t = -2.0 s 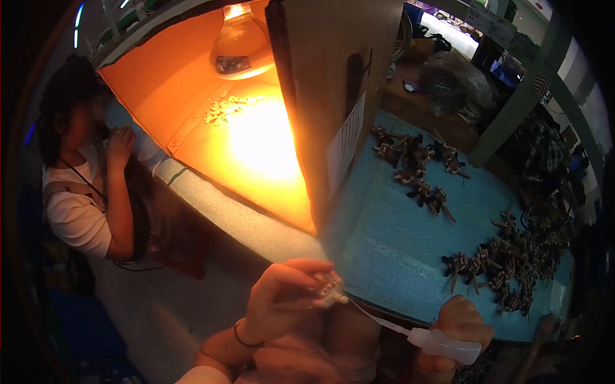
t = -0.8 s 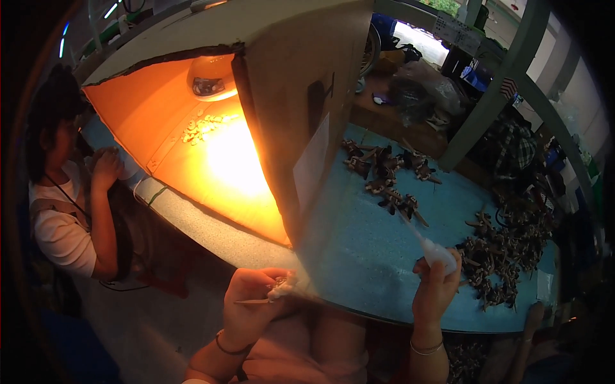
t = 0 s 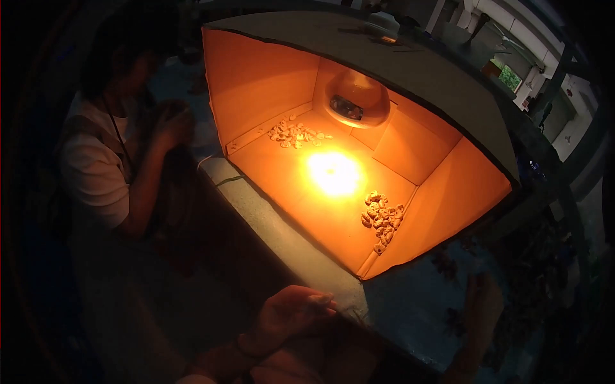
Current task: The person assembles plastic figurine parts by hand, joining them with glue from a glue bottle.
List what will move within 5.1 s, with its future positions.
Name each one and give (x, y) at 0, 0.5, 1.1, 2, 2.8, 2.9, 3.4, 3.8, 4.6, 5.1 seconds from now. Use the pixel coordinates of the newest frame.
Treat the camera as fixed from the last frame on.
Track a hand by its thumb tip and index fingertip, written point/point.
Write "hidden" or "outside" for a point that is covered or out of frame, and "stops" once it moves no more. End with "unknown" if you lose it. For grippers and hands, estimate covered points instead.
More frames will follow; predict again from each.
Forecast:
plastic figurine with sword: (319, 303) (286, 314) (281, 307) (392, 332) (410, 338) (410, 338) (411, 337) (410, 324) (419, 325) (435, 346)
small beige plastic part: hidden hidden (317, 268) (424, 313) (419, 329) (419, 329) (418, 330) (416, 316) (425, 318) (437, 334)
left hand: (308, 316)/(317, 293) (278, 329)/(281, 306) (276, 319)/(277, 297) (379, 341)/(393, 326) (392, 343)/(401, 335) (393, 343)/(403, 335) (398, 341)/(412, 333) (399, 330)/(406, 317) (407, 339)/(414, 325) (426, 334)/(435, 328)
right hand: (471, 279)/(477, 282) (378, 215)/(381, 216) (326, 277)/(321, 271) (422, 317)/(433, 308) (422, 336)/(432, 327) (422, 336)/(431, 327) (421, 337)/(428, 329) (419, 331)/(430, 323) (403, 336)/(432, 317) (422, 368)/(438, 327)

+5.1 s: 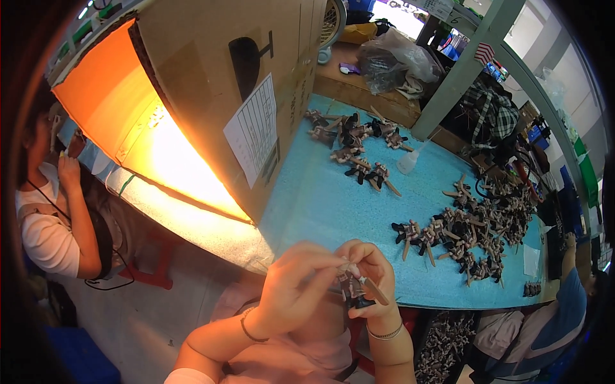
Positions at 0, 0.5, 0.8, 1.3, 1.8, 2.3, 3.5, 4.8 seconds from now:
translucent glue bottle: (407, 162) (407, 162) (407, 162) (407, 162) (407, 162) (407, 162) (407, 162) (442, 275)
plastic figurine with sword: (354, 285) (351, 277) (350, 281) (345, 303) (342, 286) (345, 280) (423, 239) hidden
plastic figurine with sword: (379, 176) (379, 176) (379, 176) (379, 176) (379, 176) (379, 176) (378, 176) (313, 248)
small beige plastic part: (350, 269) (348, 262) (350, 267) (349, 288) (341, 273) (346, 264) hidden hidden
left hand: (332, 273)/(341, 262) (339, 292)/(338, 255) (349, 310)/(340, 256) (348, 339)/(349, 273) (332, 317)/(334, 239) (333, 313)/(320, 238) (386, 191)/(381, 173) (316, 258)/(300, 243)
right hand: (348, 318)/(352, 258) (344, 311)/(349, 254) (339, 312)/(353, 254) (329, 330)/(356, 276) (347, 321)/(347, 259) (346, 313)/(350, 262) (392, 247)/(415, 224) (429, 290)/(443, 262)

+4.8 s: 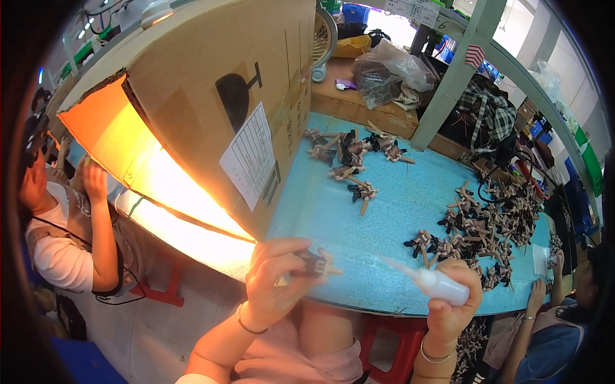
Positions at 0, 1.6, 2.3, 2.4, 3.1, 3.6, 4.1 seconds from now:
translucent glue bottle: (440, 285) (418, 349) (419, 351) (416, 350) (418, 349) (415, 345) (426, 340)
plastic figurine with sword: (313, 264) (312, 276) (307, 276) (304, 275) (301, 273) (300, 277) (297, 281)
left hand: (317, 274)/(300, 259) (304, 278)/(293, 277) (297, 277)/(291, 276) (296, 277)/(290, 273) (309, 284)/(294, 275) (310, 290)/(284, 273) (308, 295)/(284, 278)
right hand: (426, 301)/(441, 272) (391, 375)/(417, 334) (394, 375)/(418, 336) (392, 367)/(411, 340) (400, 372)/(420, 332) (399, 367)/(420, 326) (421, 365)/(434, 319)

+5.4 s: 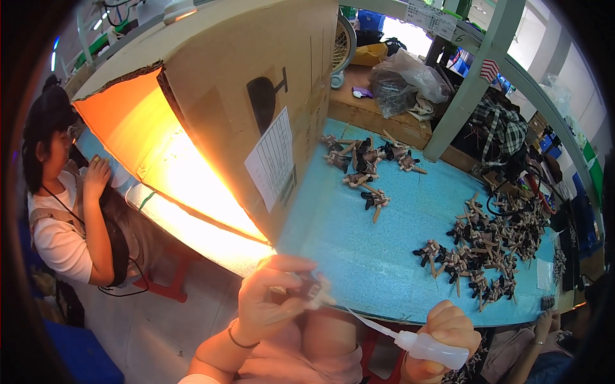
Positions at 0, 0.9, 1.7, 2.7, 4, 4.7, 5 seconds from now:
translucent glue bottle: (433, 349) (408, 193) hidden hidden (395, 193) stops
plastic figurine with sword: (312, 290) (257, 290) (168, 285) (254, 282) (276, 291) (266, 271) (270, 273)
small beige plastic part: hidden hidden hidden (282, 266) (277, 278) (268, 257) (270, 258)
left hand: (315, 302)/(296, 283) (263, 295)/(252, 281) (172, 296)/(177, 279) (252, 298)/(254, 274) (270, 308)/(289, 288) (272, 277)/(263, 265) (274, 279)/(267, 266)
right hand: (419, 380)/(436, 332) (406, 192)/(416, 186) (258, 189)/(263, 187) (285, 279)/(288, 256) (296, 291)/(286, 280) (279, 279)/(274, 263) (286, 280)/(275, 261)

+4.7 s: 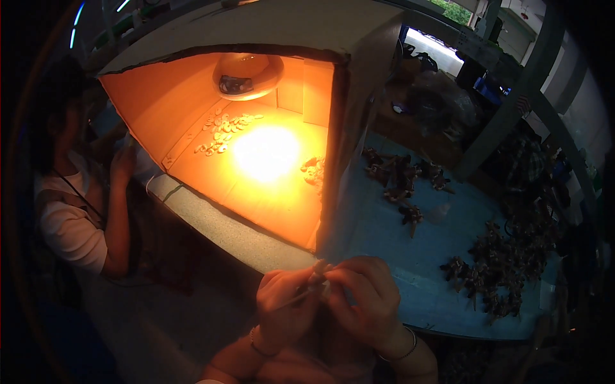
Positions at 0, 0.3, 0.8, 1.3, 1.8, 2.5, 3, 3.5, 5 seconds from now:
plastic figurine with sword: (319, 281) (322, 283) (323, 285) (359, 295) (367, 303) (357, 286) (367, 294) (378, 293) (405, 287)
small beige plastic part: (322, 268) (323, 269) (324, 265) (356, 283) (360, 290) (352, 275) hidden hidden (407, 278)
left hand: (321, 287)/(315, 275) (320, 289)/(316, 276) (326, 291)/(323, 278) (324, 285)/(333, 271) (341, 297)/(343, 287) (337, 296)/(336, 270) (374, 323)/(351, 275) (371, 324)/(358, 274) (388, 307)/(403, 270)
right hand: (333, 290)/(334, 275) (339, 291)/(335, 273) (335, 294)/(333, 269) (352, 328)/(361, 275) (354, 335)/(360, 280) (347, 314)/(353, 266) (361, 318)/(362, 275) (364, 312)/(376, 270) (398, 307)/(409, 273)

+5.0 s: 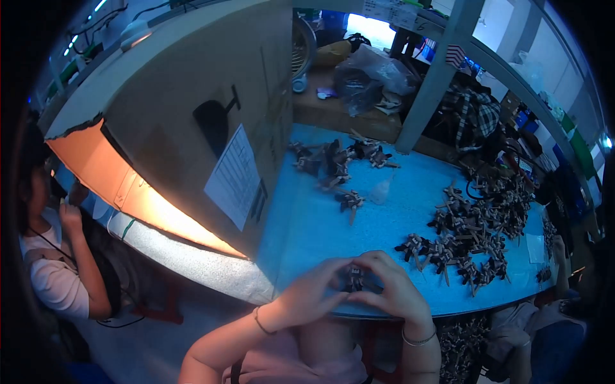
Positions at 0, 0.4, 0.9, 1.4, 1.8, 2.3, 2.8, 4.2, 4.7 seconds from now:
translucent glue bottle: (381, 191) (381, 191) (401, 207) (402, 247) (409, 256) (413, 343) (406, 347) (408, 350) (402, 352)
plastic figurine with sword: (350, 201) (347, 201) (335, 227) (296, 253) (287, 271) (292, 293) stops
pair of plastic figurines: (334, 180) (337, 176) (331, 204) stops
left hand: (342, 301)/(348, 261) (349, 217)/(356, 201) (330, 235)/(334, 222) (278, 255)/(301, 238) (292, 283)/(286, 263) (294, 294)/(275, 291) (295, 296)/(275, 292) (289, 296)/(271, 288) (285, 297)/(270, 290)
right hand: (352, 299)/(356, 263) (386, 231)/(401, 207) (390, 215)/(391, 206) (406, 248)/(399, 239) (427, 259)/(410, 247) (399, 371)/(423, 325) (387, 373)/(415, 330) (395, 381)/(411, 332) outside/(408, 335)

